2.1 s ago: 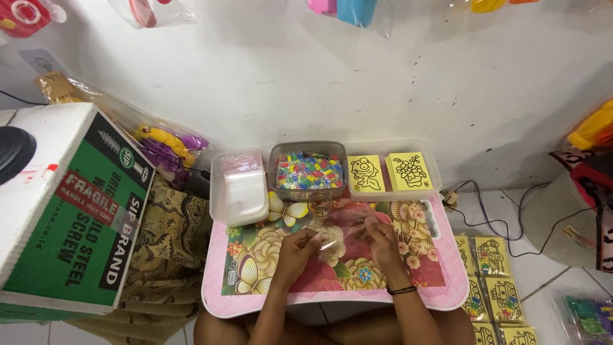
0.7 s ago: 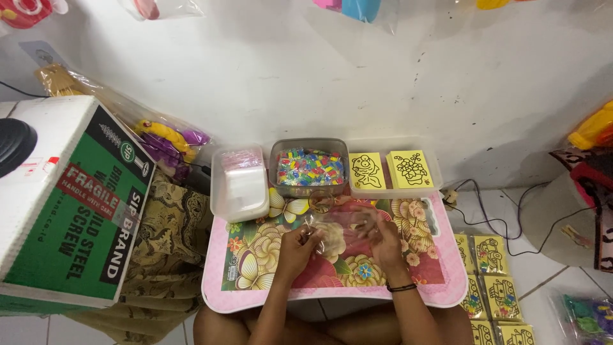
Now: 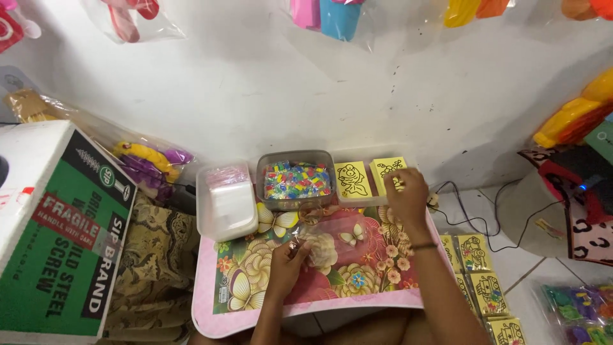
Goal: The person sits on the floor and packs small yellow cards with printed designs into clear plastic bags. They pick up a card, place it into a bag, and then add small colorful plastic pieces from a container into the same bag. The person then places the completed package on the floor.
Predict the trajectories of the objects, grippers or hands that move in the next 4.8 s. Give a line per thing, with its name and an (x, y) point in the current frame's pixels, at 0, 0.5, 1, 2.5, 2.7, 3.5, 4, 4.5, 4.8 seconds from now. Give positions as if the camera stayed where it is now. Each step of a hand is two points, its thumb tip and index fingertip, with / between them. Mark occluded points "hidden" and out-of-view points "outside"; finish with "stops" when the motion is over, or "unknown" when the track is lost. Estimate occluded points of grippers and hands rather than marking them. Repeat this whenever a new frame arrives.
yellow card with bubbly turtle design: (389, 172) (384, 173) (385, 174) (387, 213) (388, 216) (388, 229) (382, 227) (378, 234) (370, 240)
right hand: (387, 178)/(387, 178) (385, 185)/(396, 182) (388, 184)/(394, 181) (394, 232)/(403, 213) (385, 238)/(410, 211) (397, 231)/(411, 213) (394, 232)/(410, 225) (388, 237)/(402, 222) (381, 240)/(393, 224)

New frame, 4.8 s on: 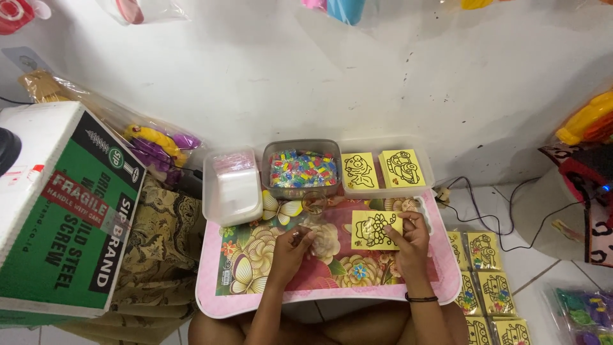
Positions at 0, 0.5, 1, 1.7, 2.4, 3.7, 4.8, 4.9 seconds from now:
clear plastic bag: (333, 228) (334, 235) (342, 236) (350, 234) (344, 238) (342, 234) (349, 245) (351, 246)
yellow card with bubbly turtle design: (376, 230) (367, 235) (356, 235) (341, 235) (331, 239) (325, 237) (335, 251) (337, 252)
left hand: (314, 235)/(316, 239) (321, 247)/(323, 243) (322, 247)/(325, 244) (320, 240)/(323, 241) (318, 241)/(319, 246) (318, 241)/(317, 247) (313, 237)/(320, 241) (319, 243)/(321, 241)
right hand: (388, 231)/(401, 216) (375, 236)/(387, 224) (373, 235)/(378, 218) (369, 237)/(368, 226) (364, 244)/(360, 233) (356, 254)/(353, 239) (363, 248)/(358, 236) (363, 247)/(360, 234)

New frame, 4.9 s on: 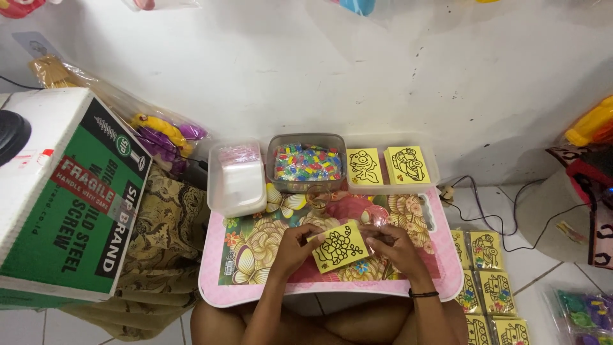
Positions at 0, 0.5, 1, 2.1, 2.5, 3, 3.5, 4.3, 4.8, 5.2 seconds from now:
clear plastic bag: (354, 241) (358, 242) (361, 238) (350, 232) (347, 237) (338, 240) (344, 237) (353, 236) (354, 243) (350, 247)
small packet of colorful pieces: hidden hidden hidden hidden hidden hidden hidden (394, 208) (373, 223) (363, 232)
left hand: (323, 237)/(325, 235) (330, 246)/(329, 246) (333, 248)/(332, 244) (320, 236)/(322, 234) (316, 239)/(320, 237) (314, 239)/(316, 237) (316, 238)/(318, 237) (323, 237)/(325, 238) (324, 240)/(328, 240) (326, 244)/(328, 241)
right hand: (366, 243)/(364, 229) (377, 226)/(373, 230) (385, 223)/(378, 231) (415, 208)/(402, 214) (338, 154)/(339, 152) (293, 167)/(285, 162) (304, 159)/(303, 157) (402, 206)/(401, 202) (383, 222)/(378, 213) (366, 236)/(367, 227)

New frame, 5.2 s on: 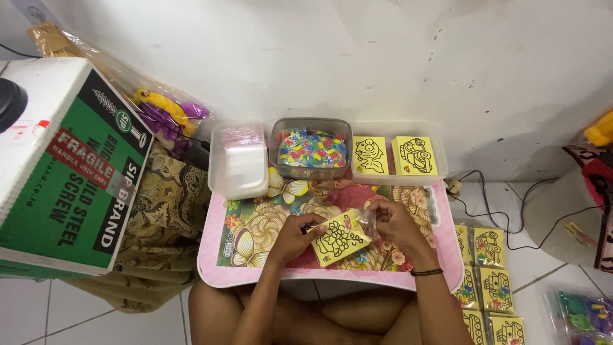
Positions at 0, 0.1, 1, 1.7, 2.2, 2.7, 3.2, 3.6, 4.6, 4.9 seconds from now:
small packet of colorful pieces: (363, 219) (360, 221) (341, 224) (335, 218) (331, 218) (333, 221) stops
left hand: (325, 229)/(327, 227) (324, 231)/(326, 228) (322, 221)/(328, 207) (319, 218)/(323, 223) (322, 221)/(323, 227) stops
right hand: (365, 224)/(367, 215) (365, 225)/(363, 217) (347, 225)/(354, 228) (351, 215)/(346, 217) (344, 226)/(347, 222) (342, 226)/(345, 221) (342, 226)/(346, 221) (342, 229)/(347, 223) stops

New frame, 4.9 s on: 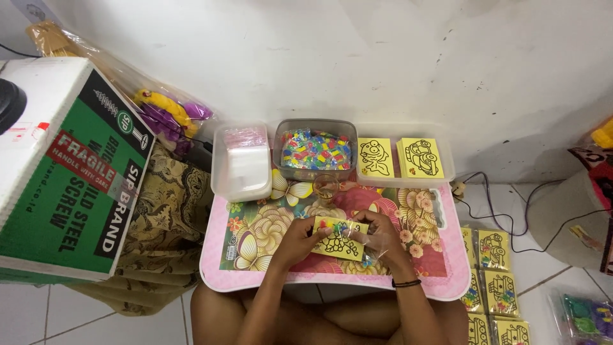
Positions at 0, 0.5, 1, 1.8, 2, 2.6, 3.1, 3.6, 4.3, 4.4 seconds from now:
clear plastic bag: (351, 240) (351, 240) (346, 238) (335, 249) (336, 250) (332, 249) (333, 249) (335, 240) (338, 223) (334, 221)
yellow card with bubbly turtle design: (339, 238) (339, 238) (336, 237) (322, 245) (323, 246) (320, 245) (320, 245) (322, 238) (322, 226) (319, 222)
small packet of colorful pieces: (336, 228) (336, 228) (329, 224) (317, 230) (316, 232) (314, 232) (315, 231) (316, 225) (315, 214) (311, 212)
thin wooden stick: hidden hidden hidden hidden hidden (313, 186) (322, 176) (402, 195) (389, 227) (385, 225)
left hand: (326, 230)/(325, 235) (324, 229)/(324, 236) (322, 225)/(322, 234) (312, 229)/(308, 237) (313, 230)/(307, 239) (312, 231)/(306, 237) (312, 230)/(307, 237) (311, 223)/(307, 234) (307, 215)/(307, 225) (301, 213)/(304, 222)
right hand: (345, 237)/(349, 228) (346, 234)/(350, 226) (350, 222)/(353, 219) (319, 198)/(308, 185) (318, 204)/(317, 195) (326, 200)/(321, 200) (332, 181)/(329, 176) (413, 196)/(409, 193) (387, 220)/(388, 220) (383, 221)/(384, 222)

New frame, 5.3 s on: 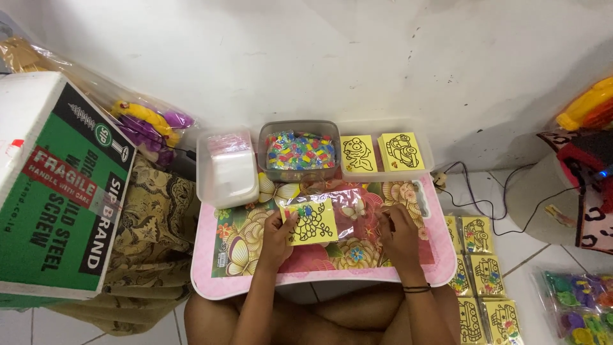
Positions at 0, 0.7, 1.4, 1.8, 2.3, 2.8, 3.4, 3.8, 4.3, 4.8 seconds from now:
thin wooden stick: (383, 217) (371, 218) (372, 214) (378, 215) (383, 218) (355, 223) (338, 230) hidden hidden hidden
left hand: (293, 214)/(296, 219) (295, 213)/(297, 220) (295, 214)/(298, 220) (298, 215)/(299, 224) (303, 214)/(304, 225) (304, 215)/(304, 226) (302, 217)/(306, 220) (313, 232)/(305, 219) stops
right hand: (377, 213)/(376, 217) (369, 217)/(374, 221) (374, 215)/(377, 220) (376, 219)/(376, 221) (381, 221)/(380, 217) (354, 226)/(349, 219) (333, 237)/(330, 229) (333, 244)/(330, 229) (342, 229)/(341, 219) (344, 234)/(339, 225)

